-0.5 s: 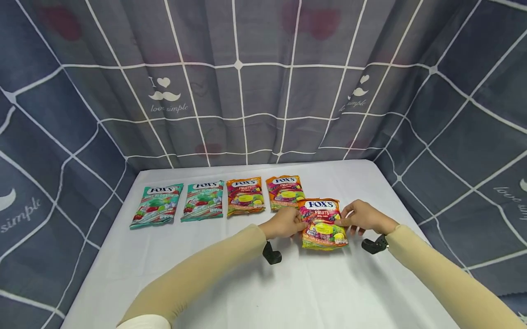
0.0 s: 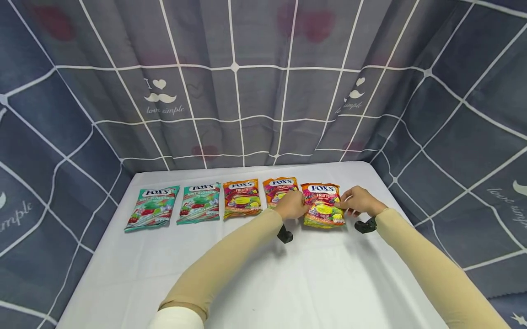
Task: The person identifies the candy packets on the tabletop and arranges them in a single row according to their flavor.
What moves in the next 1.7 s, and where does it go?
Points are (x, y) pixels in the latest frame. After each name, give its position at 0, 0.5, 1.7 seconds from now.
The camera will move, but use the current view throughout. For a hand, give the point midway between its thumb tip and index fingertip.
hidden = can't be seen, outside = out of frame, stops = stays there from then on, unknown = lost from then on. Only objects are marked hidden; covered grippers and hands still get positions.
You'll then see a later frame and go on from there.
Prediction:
orange Fox's Fruits candy packet: (322, 205) (321, 194) (320, 190)
left hand: (305, 212) (306, 201) (306, 201)
right hand: (338, 207) (336, 193) (334, 190)

